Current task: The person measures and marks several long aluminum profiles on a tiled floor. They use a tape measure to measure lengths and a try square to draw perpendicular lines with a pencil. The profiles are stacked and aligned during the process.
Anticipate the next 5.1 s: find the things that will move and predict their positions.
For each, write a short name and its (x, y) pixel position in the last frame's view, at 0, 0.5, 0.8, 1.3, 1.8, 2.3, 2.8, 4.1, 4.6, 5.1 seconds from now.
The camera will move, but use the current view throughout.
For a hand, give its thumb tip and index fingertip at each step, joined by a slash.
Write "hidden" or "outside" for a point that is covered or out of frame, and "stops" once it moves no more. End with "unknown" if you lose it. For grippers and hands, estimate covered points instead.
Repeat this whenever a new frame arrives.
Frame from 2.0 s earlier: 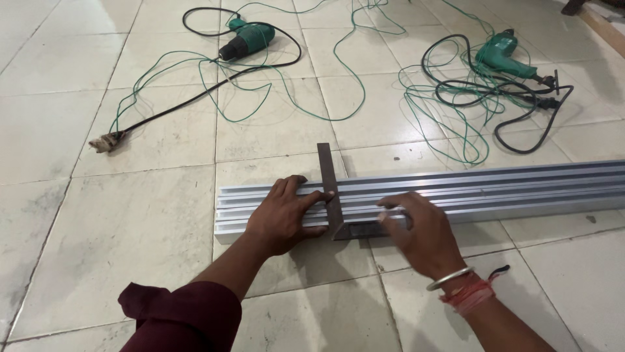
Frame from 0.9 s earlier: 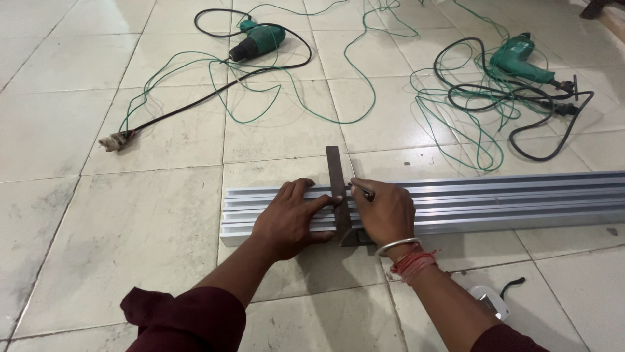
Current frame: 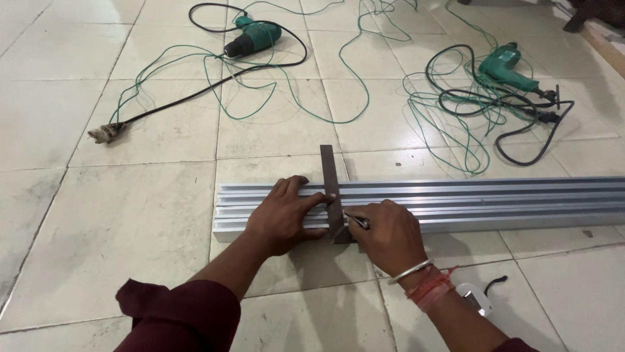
dark metal try square: (334, 208) (324, 188) (321, 190) (308, 203) (256, 223) (149, 273) (505, 322) outside stops
pencil: (358, 220) (343, 202) (343, 201) (329, 202) (305, 208) hidden hidden (421, 275) (382, 271) hidden
bundle of long aluminum profiles: (430, 197) (430, 197) (430, 197) (430, 197) (430, 197) (430, 197) (430, 197) (261, 255) (230, 272) (207, 289)
single long aluminum profile: (430, 221) (430, 221) (430, 221) (430, 221) (430, 221) (430, 221) (430, 221) (224, 311) (209, 317) outside
left hand: (329, 237)/(332, 200) (324, 210)/(325, 183) (318, 212)/(318, 185) (306, 223)/(307, 195) (262, 240)/(265, 211) (171, 281)/(178, 238) (225, 284)/(217, 216) (88, 319)/(116, 241) outside outside/(67, 259)
right hand: (357, 228)/(356, 219) (338, 204)/(337, 201) (334, 203)/(334, 199) (323, 209)/(324, 206) (298, 209)/(293, 204) (201, 282)/(199, 262) outside/(514, 337) (403, 267)/(399, 252) (369, 259)/(373, 266) (393, 337)/(418, 314)

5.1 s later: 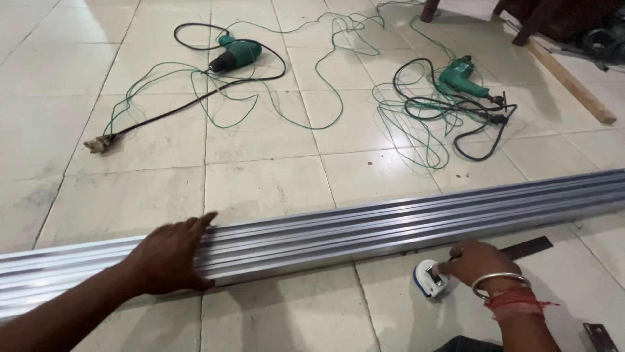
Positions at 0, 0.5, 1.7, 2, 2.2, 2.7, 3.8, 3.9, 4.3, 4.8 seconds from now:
white and blue tape measure: (432, 280) (426, 279) (285, 229) (296, 236) (304, 237) (307, 257) (229, 229) (226, 227) (226, 216) (227, 210)
bundle of long aluminum profiles: (312, 234) (309, 223) (304, 205) stops
single long aluminum profile: (315, 258) (311, 247) (318, 210) stops
left hand: (212, 292)/(212, 216) (161, 281)/(169, 222) (293, 219)/(290, 216) (303, 221)/(304, 224) (308, 214)/(306, 229) (319, 255)/(304, 234) (247, 226)/(228, 243) (242, 223)/(226, 240) (242, 212)/(229, 228) (244, 207)/(229, 227)
right hand: (440, 270)/(455, 256) (420, 297)/(439, 266) (308, 233)/(303, 239) (308, 233)/(297, 241) (311, 236)/(305, 238) (300, 288)/(302, 250) (368, 224)/(370, 217) (381, 214)/(382, 209) (355, 211)/(344, 183) (360, 214)/(345, 191)

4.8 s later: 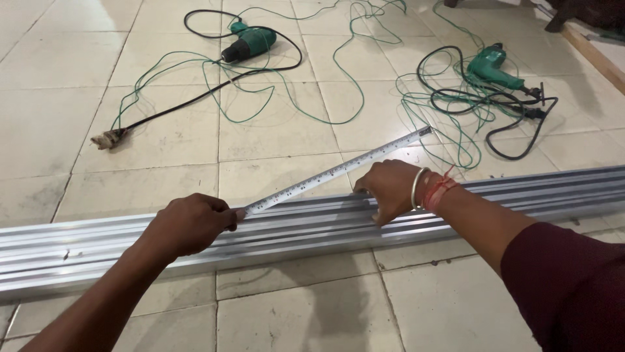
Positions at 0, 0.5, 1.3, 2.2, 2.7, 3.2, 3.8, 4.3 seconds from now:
white and blue tape measure: (223, 216) (216, 210) (223, 201) (221, 197) (227, 196) (233, 204) (296, 255) (228, 236)
bundle of long aluminum profiles: (312, 213) (306, 196) (362, 166) stops
single long aluminum profile: (312, 243) (312, 243) (310, 245) (282, 205) (285, 199) (312, 212) (384, 226) (384, 226)
left hand: (243, 213)/(226, 234) (234, 205)/(219, 220) (240, 195)/(230, 218) (239, 188)/(229, 211) (244, 187)/(233, 212) (253, 197)/(240, 218) (312, 254)/(297, 274) (249, 230)/(229, 248)
right hand: (379, 222)/(361, 193) (372, 196)/(356, 170) (292, 260)/(292, 183) (271, 220)/(292, 163) (339, 200)/(343, 185) (368, 206)/(367, 202) (390, 223)/(372, 232) (545, 193)/(536, 206)

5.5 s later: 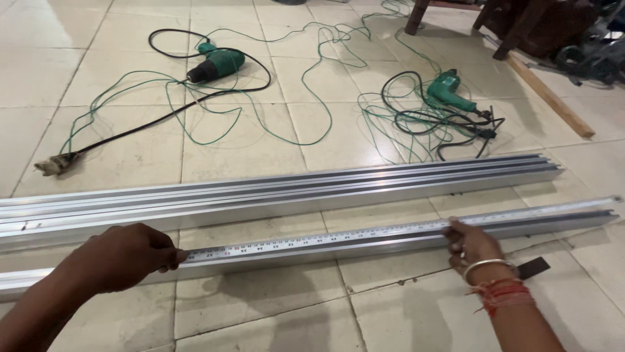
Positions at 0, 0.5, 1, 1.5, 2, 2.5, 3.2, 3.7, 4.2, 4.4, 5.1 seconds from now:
pencil: hidden (456, 251) (469, 254) (478, 255) (475, 255) (472, 254) (453, 228) (357, 248) (379, 246) (373, 245) (350, 244)
white and blue tape measure: (164, 258) (193, 260) (201, 258) (216, 260) (213, 258) (210, 255) (202, 245) (176, 256) (176, 258) (180, 260) (181, 266)
left hand: (183, 253)/(167, 271) (211, 256)/(193, 278) (219, 253)/(202, 272) (235, 258)/(221, 264) (231, 258)/(217, 263) (229, 254)/(214, 259) (219, 245)/(209, 248) (198, 254)/(186, 258) (198, 259)/(186, 258) (202, 259)/(190, 259) (202, 262)/(187, 265)
right hand: (448, 221)/(452, 230) (440, 226)/(444, 233) (452, 232)/(456, 237) (461, 232)/(465, 240) (458, 232)/(462, 241) (455, 231)/(457, 241) (426, 226)/(433, 231) (337, 262)/(335, 229) (365, 257)/(366, 239) (365, 257)/(366, 230) (360, 221)/(338, 244)

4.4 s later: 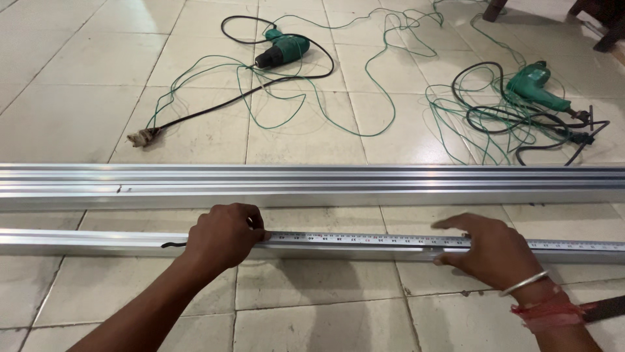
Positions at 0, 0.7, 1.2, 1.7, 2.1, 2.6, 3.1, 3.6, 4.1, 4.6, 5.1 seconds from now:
pencil: (443, 244) (418, 239) (391, 252) (392, 261) (385, 256) (374, 262) (368, 261) (366, 262) stops
right hand: (434, 256)/(437, 227) (433, 216)/(404, 237) (372, 245)/(368, 241) (375, 249)/(377, 244) (371, 249)/(372, 242) (363, 256)/(364, 250) (357, 256)/(361, 252) (354, 256)/(358, 253) stops

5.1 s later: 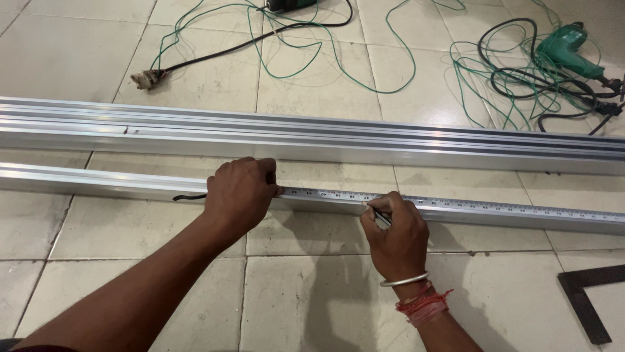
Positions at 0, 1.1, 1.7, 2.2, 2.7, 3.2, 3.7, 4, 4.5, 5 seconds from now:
pencil: (380, 215) (389, 212) (381, 213) (379, 212) (383, 213) (380, 212) (386, 212) (391, 211) (370, 215) (355, 215)
right hand: (369, 210)/(374, 207) (375, 207)/(374, 204) (368, 209)/(369, 204) (367, 209)/(368, 204) (370, 209)/(370, 204) (368, 208)/(368, 204) (372, 208)/(373, 206) (378, 206)/(378, 205) (359, 211)/(358, 205) (341, 208)/(344, 205)

